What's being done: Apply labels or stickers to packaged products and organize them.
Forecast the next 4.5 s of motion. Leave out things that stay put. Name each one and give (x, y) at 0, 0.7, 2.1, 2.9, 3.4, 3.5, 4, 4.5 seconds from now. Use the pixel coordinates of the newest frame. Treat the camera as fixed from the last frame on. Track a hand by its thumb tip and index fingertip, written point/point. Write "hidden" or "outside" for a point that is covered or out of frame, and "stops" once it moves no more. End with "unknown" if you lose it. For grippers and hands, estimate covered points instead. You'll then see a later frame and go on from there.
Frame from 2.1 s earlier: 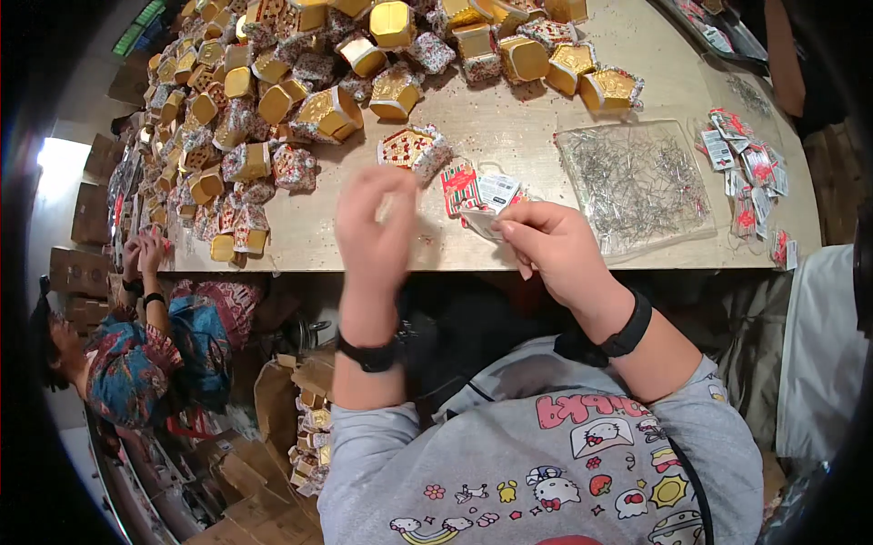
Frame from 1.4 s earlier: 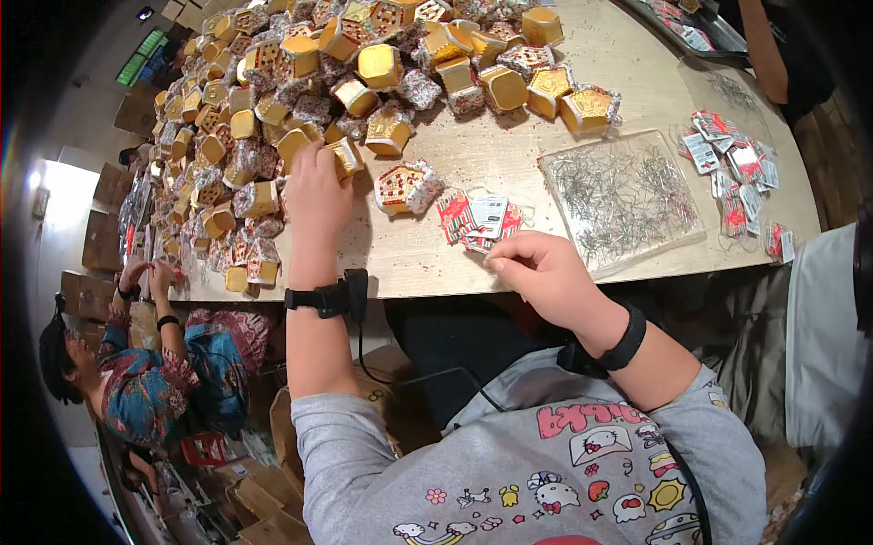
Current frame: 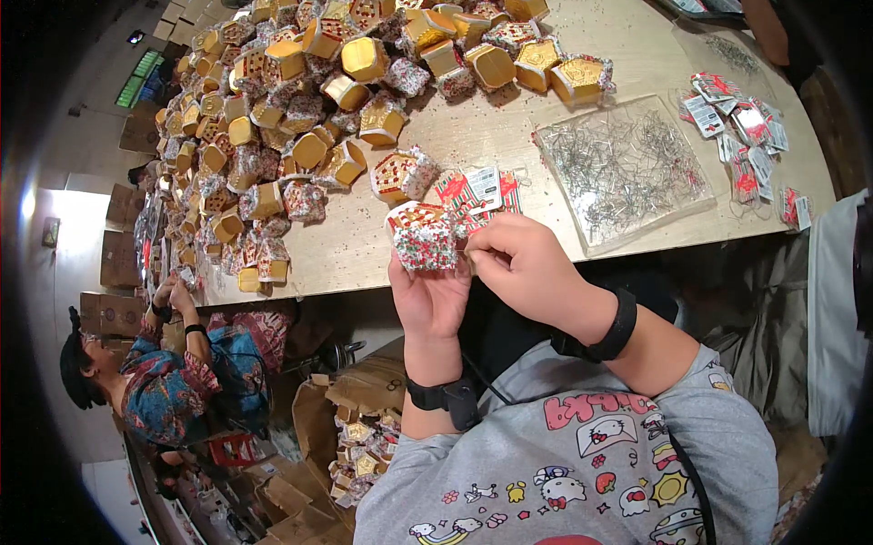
gingerbread house ornament with red-dotted front: (424, 237) (423, 239) (420, 231) (423, 218) (422, 229) (421, 229) (430, 234) (409, 216)
left hand: (389, 249)/(415, 219) (385, 250)/(405, 220) (387, 242)/(408, 213) (421, 241)/(402, 214) (399, 251)/(410, 215) (398, 251)/(411, 215) (405, 254)/(418, 218) (395, 244)/(383, 210)
right hand: (479, 254)/(474, 250) (476, 258)/(472, 255) (472, 253)/(459, 246) (483, 232)/(477, 229) (480, 249)/(468, 244) (481, 249)/(468, 244) (482, 252)/(475, 249) (488, 222)/(492, 219)

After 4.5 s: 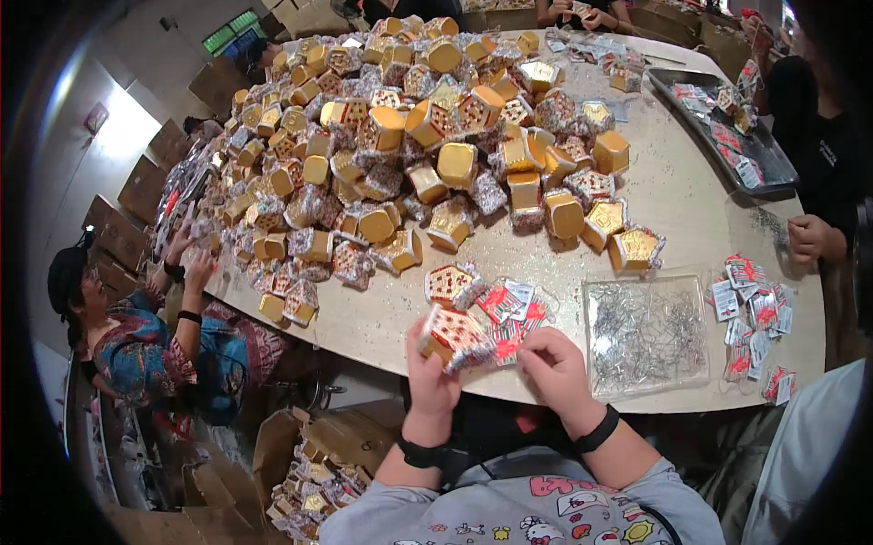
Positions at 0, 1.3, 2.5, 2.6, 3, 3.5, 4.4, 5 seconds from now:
gingerbread house ornament with red-dotted front: (456, 339) (446, 263) stops
small metal hanging pin: hidden hidden hidden hidden hidden hidden (563, 370) (523, 370)
left hand: (432, 354)/(427, 313) (492, 351)/(496, 330) (492, 338)/(492, 330) (487, 343)/(492, 340) (451, 356)/(463, 353) (491, 340)/(505, 306) (505, 371)/(524, 348) (513, 376)/(521, 355)
right hand: (515, 357)/(519, 356) (533, 354)/(528, 357) (525, 360)/(526, 360) (534, 374)/(536, 373) (637, 353)/(641, 344) (644, 336)/(646, 334) (577, 380)/(577, 374) (533, 379)/(538, 381)

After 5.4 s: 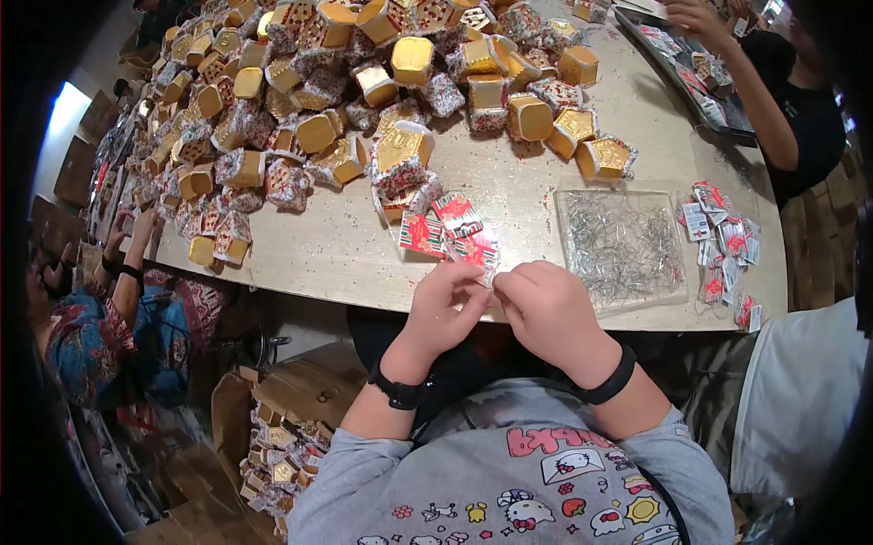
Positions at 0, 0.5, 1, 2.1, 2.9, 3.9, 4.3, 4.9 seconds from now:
gold gingerbread house ornament with sprinkled roof: (321, 131) (321, 131) (321, 131) (321, 131) (321, 131) (309, 130) (342, 270) (399, 309)
red striped hang tag with string: (473, 253) (474, 263) (468, 277) (461, 285) (462, 279) (456, 284) (451, 278) (460, 279)
small metal hanging pin: (490, 285) (480, 297) (478, 317) (458, 325) (459, 327) (468, 303) (447, 292) (449, 314)
left hand: (483, 293)/(480, 264) (478, 306)/(476, 299) (472, 322)/(471, 315) (471, 335)/(459, 313) (469, 333)/(455, 324) (324, 139)/(291, 126) (323, 297)/(315, 232) (381, 329)/(371, 266)
right hand: (508, 297)/(507, 293) (497, 307)/(489, 293) (483, 324)/(480, 313) (480, 325)/(456, 320) (464, 328)/(451, 326) (471, 301)/(461, 297) (460, 295)/(456, 289) (470, 313)/(466, 310)

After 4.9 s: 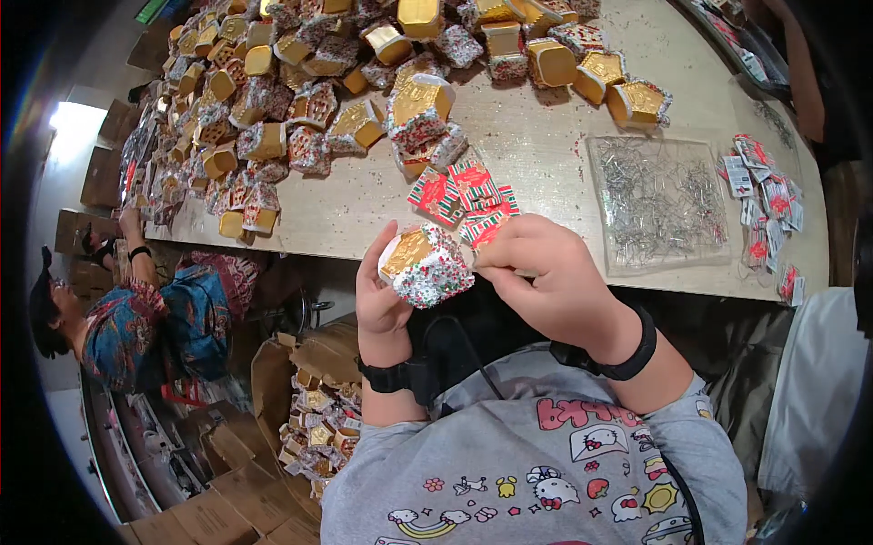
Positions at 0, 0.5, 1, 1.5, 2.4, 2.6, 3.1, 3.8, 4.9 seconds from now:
gold gingerbread house ornament with sprinkled roof: (426, 264) (424, 267) (427, 267) (429, 265) (430, 262) (432, 261) (431, 261) (427, 267) (379, 223)
red striped hang tag with string: (483, 229) (483, 230) (492, 225) (499, 215) (501, 217) (501, 216) (502, 214) (484, 239) (452, 224)
left hand: (408, 285)/(397, 221) (400, 284)/(389, 224) (407, 286)/(396, 226) (405, 289)/(393, 229) (401, 282)/(403, 225) (410, 284)/(405, 224) (406, 283)/(398, 226) (401, 285)/(397, 229) (353, 246)/(342, 210)
right hand: (495, 265)/(490, 262) (496, 265)/(483, 261) (497, 267)/(484, 259) (500, 271)/(486, 256) (499, 261)/(486, 252) (498, 264)/(487, 253) (497, 268)/(487, 256) (489, 286)/(476, 269) (524, 242)/(523, 229)

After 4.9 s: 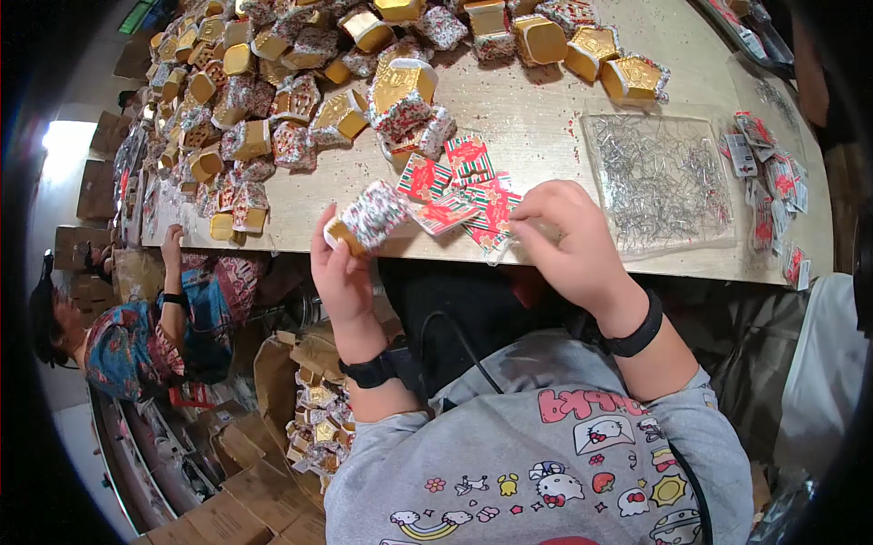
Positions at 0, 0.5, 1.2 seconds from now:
gold gingerbread house ornament with sprinkled roof: (367, 218) (338, 196) (338, 196)
red striped hang tag with string: (443, 214) (417, 188) (417, 188)
left hand: (342, 244)/(330, 207) (455, 241)/(451, 212) (484, 216)/(500, 181)
right hand: (518, 230)/(516, 216) (524, 235)/(520, 220) (600, 215)/(603, 208)

